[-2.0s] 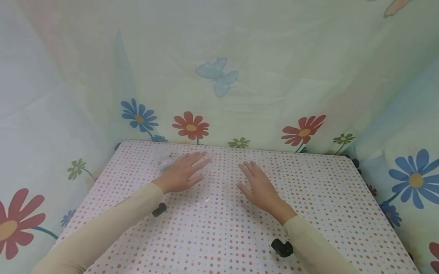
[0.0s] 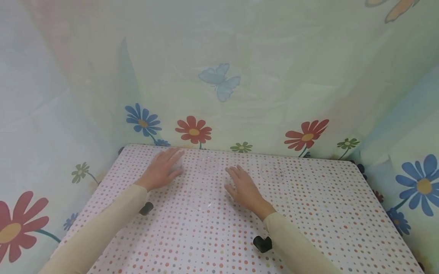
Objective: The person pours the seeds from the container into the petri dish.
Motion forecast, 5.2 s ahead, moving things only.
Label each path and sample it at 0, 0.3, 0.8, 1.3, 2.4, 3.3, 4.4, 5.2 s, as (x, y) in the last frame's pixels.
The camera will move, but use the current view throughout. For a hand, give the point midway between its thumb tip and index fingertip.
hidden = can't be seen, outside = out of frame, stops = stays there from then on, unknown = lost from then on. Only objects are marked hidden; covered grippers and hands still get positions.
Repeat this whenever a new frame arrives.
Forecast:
left hand: (192, 162) (189, 161) (185, 159) (182, 159) stops
right hand: (236, 177) (235, 176) (233, 176) (232, 175) (231, 169) (229, 167) (226, 164) (226, 162)

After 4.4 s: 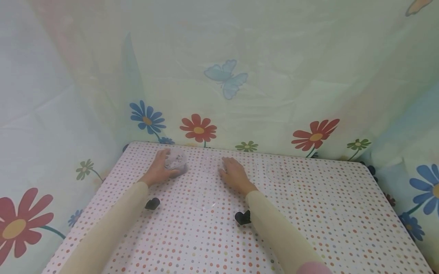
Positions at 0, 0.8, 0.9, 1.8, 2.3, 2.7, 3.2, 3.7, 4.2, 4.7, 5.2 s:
clear plastic seed container: (176, 161) (176, 161) (176, 161) (176, 161) (177, 161) (181, 159) (184, 158) (189, 157) (192, 155) (196, 154) (197, 152)
left hand: (184, 159) (184, 159) (184, 159) (183, 160) (184, 160) (189, 158) (193, 155) (197, 154) (199, 154) (203, 152) (204, 151)

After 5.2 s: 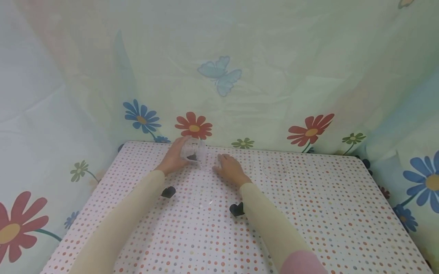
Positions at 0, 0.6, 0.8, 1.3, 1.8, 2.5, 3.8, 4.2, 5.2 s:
clear plastic seed container: (193, 151) (195, 150) (196, 150) (198, 149) (198, 149) (201, 151) (204, 150) stops
left hand: (200, 149) (202, 148) (203, 147) (206, 145) (207, 146) (209, 146) (212, 146) stops

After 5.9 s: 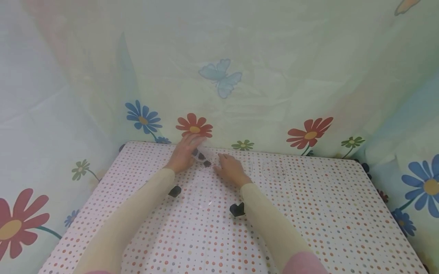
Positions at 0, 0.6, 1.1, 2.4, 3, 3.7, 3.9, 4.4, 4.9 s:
clear plastic seed container: (201, 151) (203, 148) (207, 149) (214, 150) (217, 151) (220, 152) (221, 152) (224, 152) (229, 153)
left hand: (208, 146) (211, 145) (215, 147) (222, 147) (225, 149) (228, 149) (229, 150) (232, 150) (237, 149)
right hand: (226, 160) (235, 159) (245, 159) unknown

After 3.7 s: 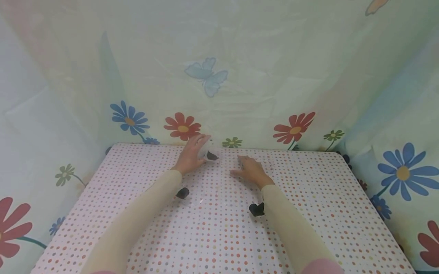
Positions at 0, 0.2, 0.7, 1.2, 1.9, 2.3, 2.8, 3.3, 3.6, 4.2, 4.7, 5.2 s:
clear plastic seed container: (209, 150) (210, 150) (214, 150) (219, 151) (223, 152) (223, 152) (225, 152) (225, 153) (226, 153) (228, 153) stops
left hand: (217, 147) (218, 148) (221, 147) (226, 147) (229, 150) (230, 149) (233, 149) (235, 151) (236, 152) (238, 154) stops

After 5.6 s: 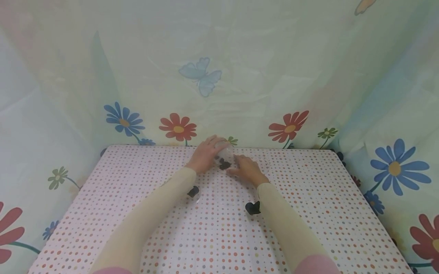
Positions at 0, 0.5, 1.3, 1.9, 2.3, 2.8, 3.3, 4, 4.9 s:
clear plastic seed container: (224, 154) (223, 154) (222, 153) (223, 152) (224, 151) (228, 152) (234, 153) (238, 154) (241, 153)
left hand: (231, 149) (229, 148) (227, 147) (229, 147) (232, 147) (237, 148) (242, 148) (247, 149) (249, 148)

